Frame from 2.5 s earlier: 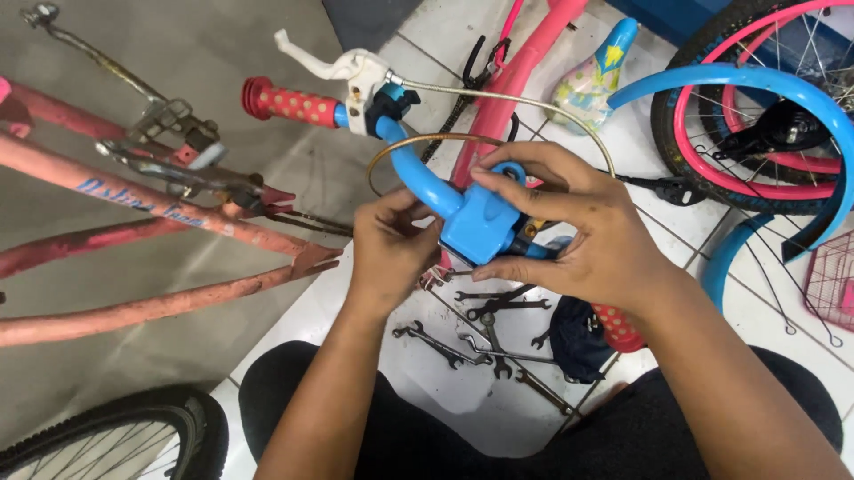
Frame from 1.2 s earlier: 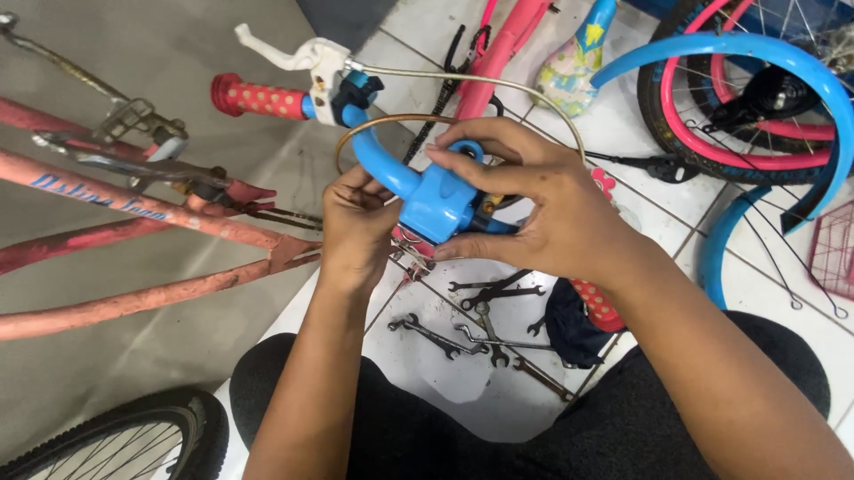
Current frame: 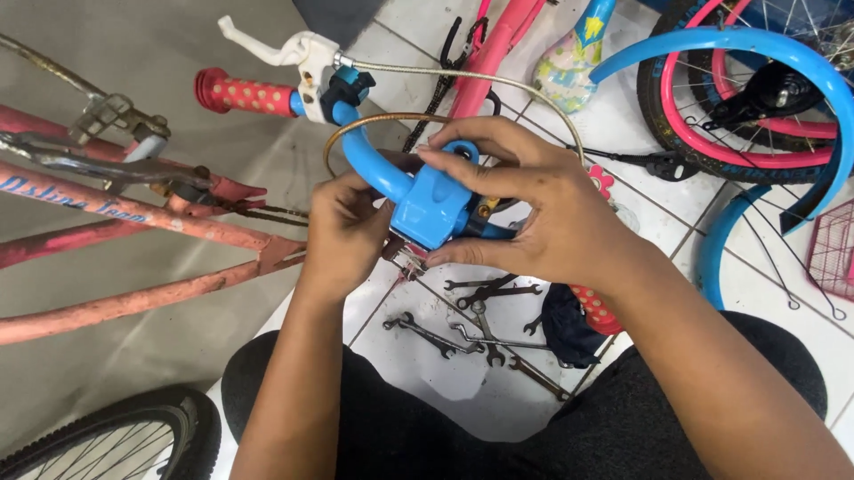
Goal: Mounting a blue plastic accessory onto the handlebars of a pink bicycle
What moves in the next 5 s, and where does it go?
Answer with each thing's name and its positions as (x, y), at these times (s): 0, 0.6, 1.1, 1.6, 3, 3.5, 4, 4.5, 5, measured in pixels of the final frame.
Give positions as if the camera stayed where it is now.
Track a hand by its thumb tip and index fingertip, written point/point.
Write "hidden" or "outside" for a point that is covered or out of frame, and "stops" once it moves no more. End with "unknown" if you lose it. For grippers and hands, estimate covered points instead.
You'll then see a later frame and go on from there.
left hand: (400, 208)/(412, 175) (404, 200)/(410, 180) (405, 204)/(422, 188) (404, 203)/(417, 185) (407, 209)/(415, 189) (411, 205)/(421, 182) (402, 207)/(412, 187) (396, 216)/(415, 195) (396, 209)/(413, 181)

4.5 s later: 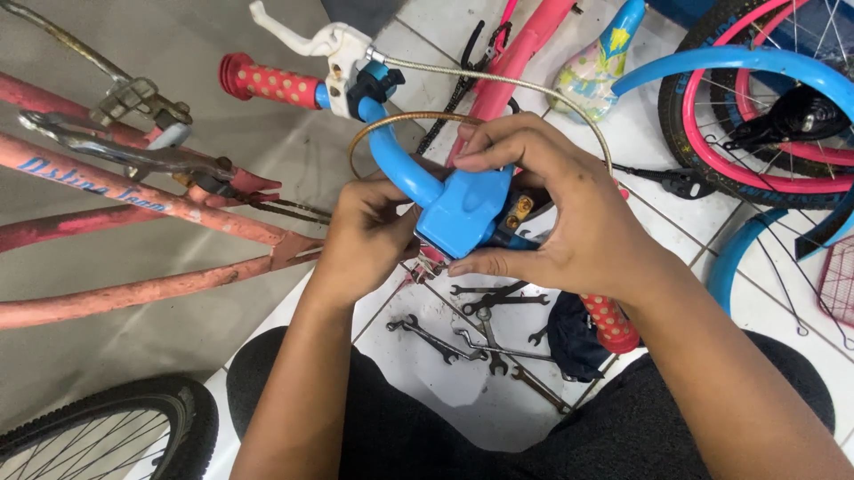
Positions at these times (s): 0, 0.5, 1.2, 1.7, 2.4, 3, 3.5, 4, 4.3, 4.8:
blue plastic stem cover: (466, 208) (469, 209) (467, 208) (464, 206) (467, 203) (465, 204) (469, 208) (457, 207) (447, 204) (444, 201)
blue handlebar with red grips: (440, 197) (443, 198) (441, 198) (438, 197) (441, 195) (438, 196) (441, 198) (431, 199) (422, 195) (418, 193)
left hand: (422, 215)/(443, 196) (423, 208)/(443, 181) (427, 205)/(447, 189) (424, 209)/(445, 188) (424, 203)/(436, 187) (424, 206)/(433, 185) (427, 210)/(434, 194) (421, 211)/(433, 190) (414, 210)/(425, 183) (415, 210)/(417, 180)
right hand: (458, 278)/(466, 174) (461, 279)/(469, 175) (459, 277)/(470, 172) (459, 279)/(465, 171) (462, 277)/(466, 170) (462, 277)/(466, 171) (468, 276)/(467, 171) (454, 282)/(457, 176) (440, 279)/(443, 166) (442, 276)/(439, 169)

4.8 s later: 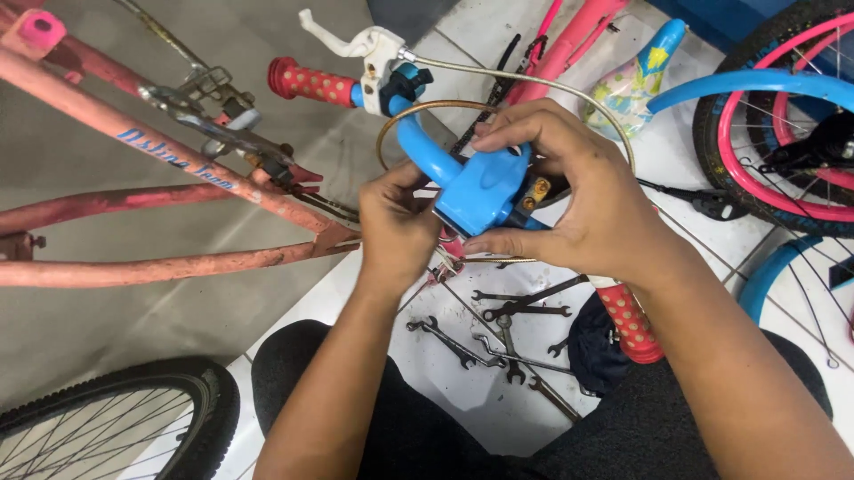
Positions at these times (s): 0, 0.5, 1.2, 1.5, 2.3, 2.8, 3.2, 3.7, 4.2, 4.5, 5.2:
left hand: (451, 199)/(457, 169) (449, 202)/(463, 177) (443, 190)/(456, 180) (445, 188)/(459, 174) (451, 194)/(456, 170) (447, 195)/(457, 172) (444, 199)/(459, 177) (447, 203)/(466, 180) (463, 258)/(478, 270) (435, 231)/(475, 265) (463, 242)/(471, 252)
right hand: (477, 259)/(486, 155) (474, 259)/(487, 154) (473, 264)/(488, 155) (474, 263)/(487, 155) (479, 228)/(471, 154) (475, 229)/(470, 158) (482, 229)/(473, 160) (490, 227)/(485, 157) (483, 229)/(476, 156) stops

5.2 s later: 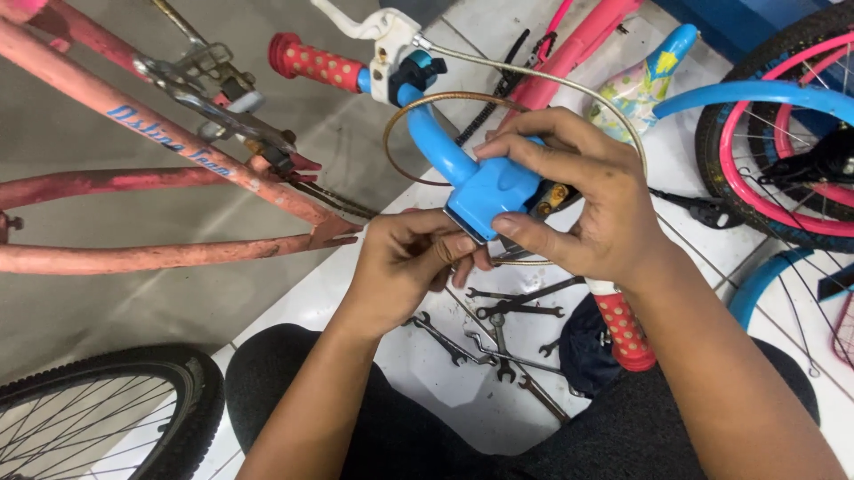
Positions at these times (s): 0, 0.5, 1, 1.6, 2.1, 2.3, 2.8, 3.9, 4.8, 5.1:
blue plastic stem cover: (492, 193) (488, 193) (487, 193) (491, 191) (494, 186) (498, 183) (499, 187) (490, 186) (476, 175) (462, 169)
left hand: (473, 241)/(481, 251) (489, 254)/(459, 241) (473, 255)/(459, 237) (485, 249)/(472, 239) (482, 256)/(412, 222) (495, 247)/(498, 184) (497, 248)/(511, 188) (471, 226)/(500, 188) (461, 234)/(491, 173) (446, 222)/(458, 165)
right hand: (491, 228)/(486, 154) (482, 230)/(477, 155) (485, 226)/(480, 154) (488, 224)/(482, 152) (485, 223)/(489, 147) (486, 222)/(492, 146) (491, 225)/(492, 145) (468, 249)/(485, 142) (445, 225)/(493, 131) (486, 264)/(505, 171)

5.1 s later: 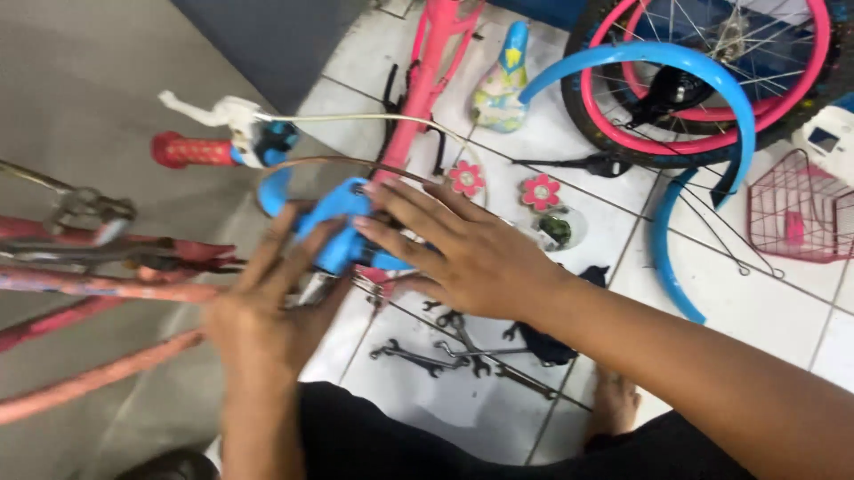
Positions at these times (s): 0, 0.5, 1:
blue plastic stem cover: (335, 224) (303, 241) (304, 229)
blue handlebar with red grips: (340, 240) (318, 264) (328, 258)
left hand: (345, 270)/(325, 224) (344, 269)/(298, 215) (358, 262)/(295, 209)
right hand: (392, 293)/(359, 216) (428, 220)/(356, 249) (465, 274)/(427, 235)

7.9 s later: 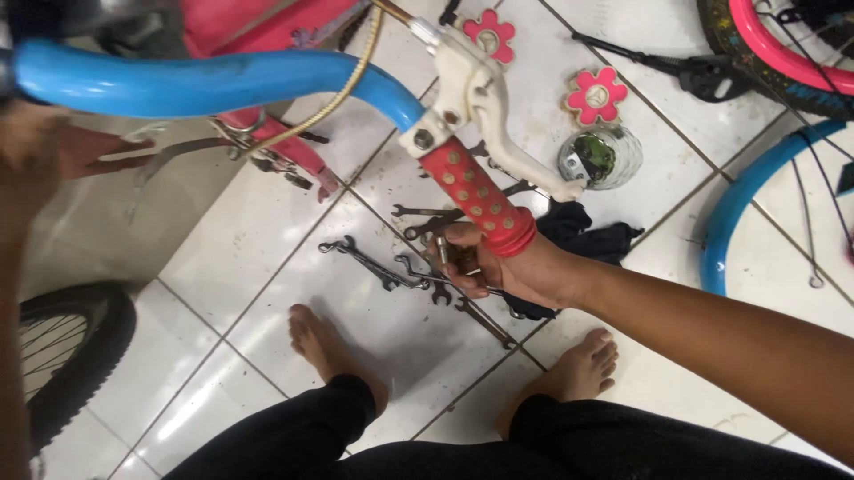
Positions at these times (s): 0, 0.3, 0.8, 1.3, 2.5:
blue plastic stem cover: hidden outside (61, 19) (74, 22) (28, 57)
blue handlebar with red grips: (40, 73) (13, 45) (127, 97) (125, 93) (67, 103)
small metal socket wrench: (456, 264) (427, 248) (289, 219) hidden hidden
left hand: (71, 108)/(77, 97) (121, 122)/outside (162, 110)/outside (76, 43)/outside (3, 21)/outside
right hand: (451, 232)/(437, 252) (430, 235)/(408, 243) (274, 186)/(229, 172) (294, 159)/(288, 185) (355, 124)/(343, 59)

